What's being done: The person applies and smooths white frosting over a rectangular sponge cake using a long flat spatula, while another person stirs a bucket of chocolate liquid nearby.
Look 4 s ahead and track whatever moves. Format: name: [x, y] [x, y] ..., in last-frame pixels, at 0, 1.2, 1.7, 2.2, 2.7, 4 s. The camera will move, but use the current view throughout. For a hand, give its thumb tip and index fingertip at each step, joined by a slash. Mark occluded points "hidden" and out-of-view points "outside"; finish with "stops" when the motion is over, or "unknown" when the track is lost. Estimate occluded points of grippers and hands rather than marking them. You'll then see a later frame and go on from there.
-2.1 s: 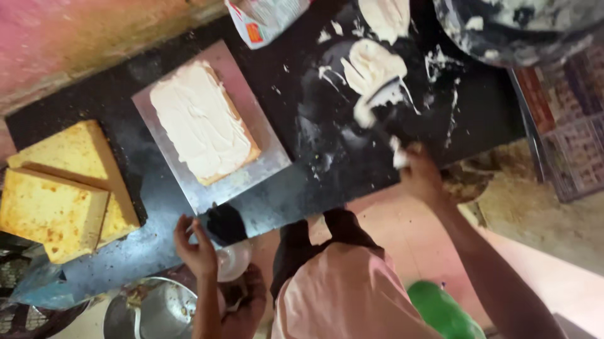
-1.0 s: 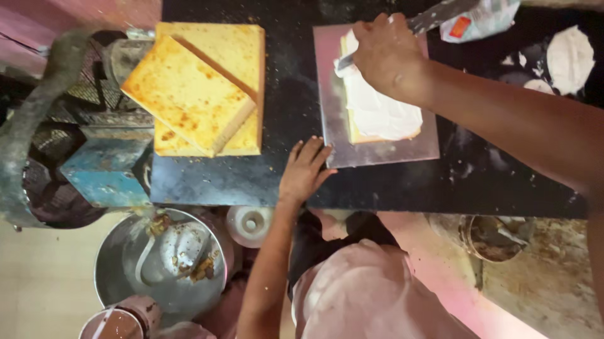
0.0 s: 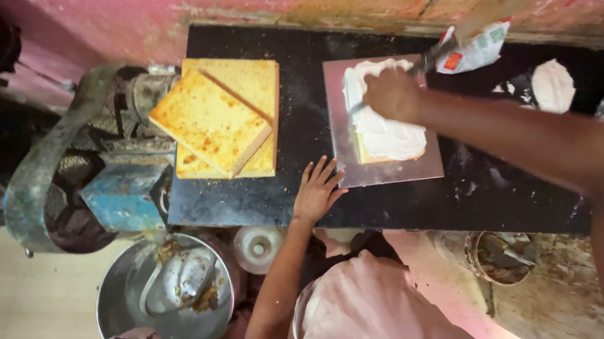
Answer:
long flat spatula with wooden handle: [429, 60] [519, 193] [448, 74] [415, 48] [521, 179] [469, 107]
left hand: [346, 190]/[342, 171] [350, 192]/[341, 169] [354, 188]/[344, 164] [353, 189]/[343, 164] [349, 194]/[341, 169] [351, 193]/[331, 165]
right hand: [380, 102]/[381, 99] [495, 195]/[485, 183] [389, 116]/[389, 112] [381, 97]/[387, 95] [451, 179]/[438, 174] [409, 154]/[406, 147]

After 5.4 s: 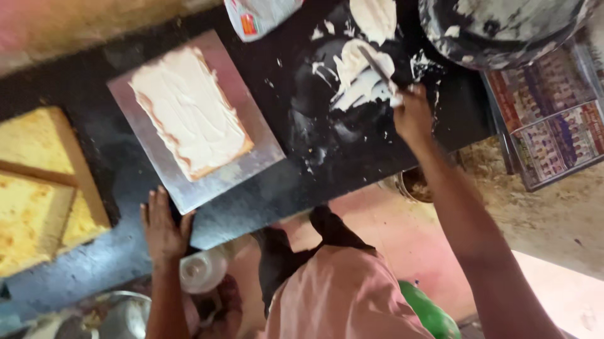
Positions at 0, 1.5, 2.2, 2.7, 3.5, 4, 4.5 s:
long flat spatula with wooden handle: [413, 118] [134, 73] [157, 49] [314, 147] [258, 65] [350, 169] [332, 208]
frosted rectangular cake on silver board: [192, 117] [192, 117] [192, 117] [192, 117] [190, 139] [195, 120] [181, 123]
left hand: [193, 211]/[160, 189] [173, 213]/[136, 195] [175, 214]/[138, 196] [132, 189]/[117, 177] [163, 229]/[163, 233] [137, 172]/[148, 183] [251, 217]/[238, 215]
right hand: [400, 107]/[397, 95] [132, 145]/[138, 141] [137, 107]/[142, 101] [284, 121]/[276, 116] [223, 48]/[217, 51] [335, 145]/[326, 146] [334, 230]/[331, 201]

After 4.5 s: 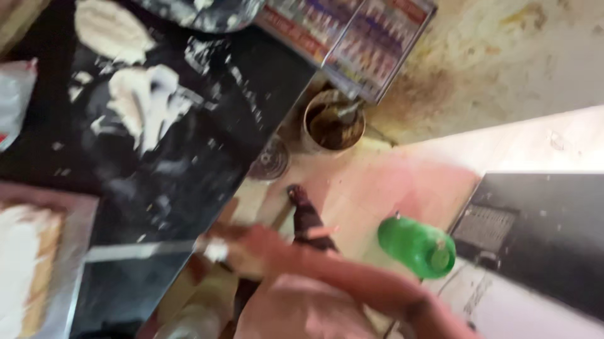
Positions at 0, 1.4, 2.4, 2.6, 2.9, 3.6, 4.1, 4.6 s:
long flat spatula with wooden handle: [212, 246] [178, 198] [224, 128] [211, 105] [107, 188] outside outside outside
frosted rectangular cake on silver board: [24, 268] [48, 225] [14, 233] stops
left hand: [182, 280]/[171, 286] outside [67, 306]/outside [66, 308]/outside [51, 321]/outside [25, 338]/outside stops
right hand: [229, 263]/[205, 242] [132, 179]/[126, 174] [206, 130]/[191, 123] [203, 109]/[187, 99] [102, 204]/[84, 201] outside outside outside

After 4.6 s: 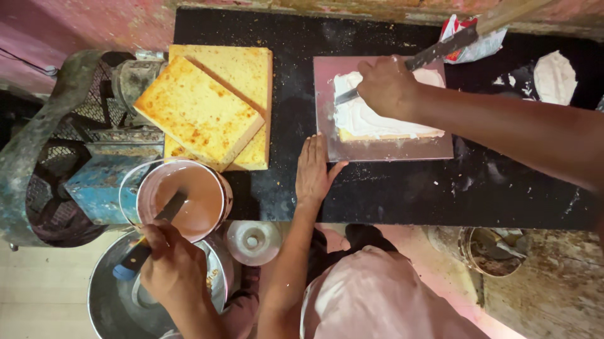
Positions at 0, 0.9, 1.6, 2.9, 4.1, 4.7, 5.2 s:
long flat spatula with wooden handle: [444, 49] [424, 17] [518, 212] [469, 84] [416, 39] [494, 109] [443, 72]
frosted rectangular cake on silver board: [384, 106] [384, 106] [384, 106] [384, 106] [384, 106] [384, 106] [371, 114]
left hand: [347, 162]/[318, 133] [349, 162]/[320, 134] [351, 165]/[323, 136] [344, 164]/[313, 136] [341, 162]/[313, 134] [346, 168]/[316, 141] [329, 172]/[327, 168]
right hand: [377, 92]/[379, 90] [375, 68]/[375, 66] [509, 188]/[509, 181] [388, 125]/[385, 122] [367, 74]/[370, 71] [474, 98]/[465, 84] [427, 71]/[419, 64]

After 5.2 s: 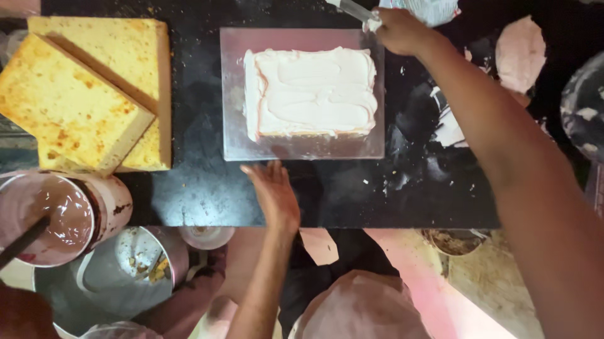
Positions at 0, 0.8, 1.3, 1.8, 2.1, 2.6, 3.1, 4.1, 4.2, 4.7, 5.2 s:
long flat spatula with wooden handle: [401, 33] [415, 109] [441, 209] [440, 226] [425, 215] [429, 240] [450, 222] [473, 201] [466, 211] [493, 209] [464, 180]
frosted rectangular cake on silver board: [306, 93] [294, 116] [311, 92] [308, 84] [289, 104] [308, 105] [302, 108] stops
left hand: [242, 174]/[255, 161] [209, 169]/[212, 158] [210, 70]/[208, 70] [229, 109]/[224, 112] [237, 184]/[236, 185] [237, 105]/[230, 108] [241, 221]/[239, 215] [278, 210]/[266, 199] [256, 201]/[232, 182] [253, 193]/[214, 155] [250, 194]/[204, 154]
right hand: [381, 32]/[373, 22] [402, 91]/[398, 81] [437, 180]/[431, 173] [430, 201]/[425, 194] [418, 194]/[411, 186] [422, 219]/[415, 206] [442, 202]/[433, 190] [463, 188]/[482, 167] [464, 188]/[482, 162] [491, 188]/[501, 177] [458, 187]/[471, 165]

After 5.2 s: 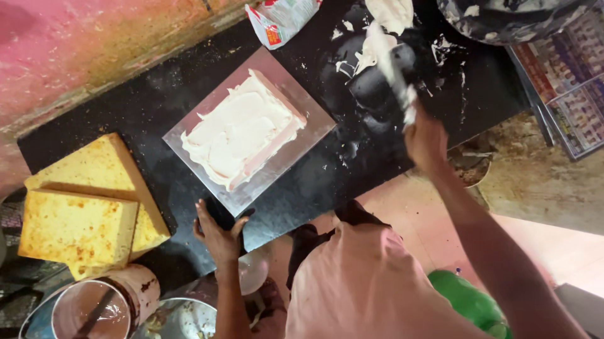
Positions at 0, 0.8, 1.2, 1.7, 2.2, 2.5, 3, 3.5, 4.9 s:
long flat spatula with wooden handle: [413, 118] [413, 150] [427, 100] [394, 131] [419, 128] [413, 90] [396, 137] [365, 129] [436, 135]
left hand: [249, 219]/[198, 205] [256, 217]/[202, 208] [258, 216]/[202, 207] [253, 213]/[201, 203] [265, 210]/[226, 203] [389, 176]/[384, 161] [358, 201]/[357, 209] [356, 178]/[360, 189] [250, 212]/[211, 202]
right hand: [412, 126]/[411, 103] [408, 140]/[398, 122] [423, 108]/[414, 80] [387, 120]/[381, 106] [418, 136]/[413, 117] [408, 107]/[403, 101] [452, 69]/[460, 57] [406, 106]/[401, 83] [424, 133]/[414, 128]

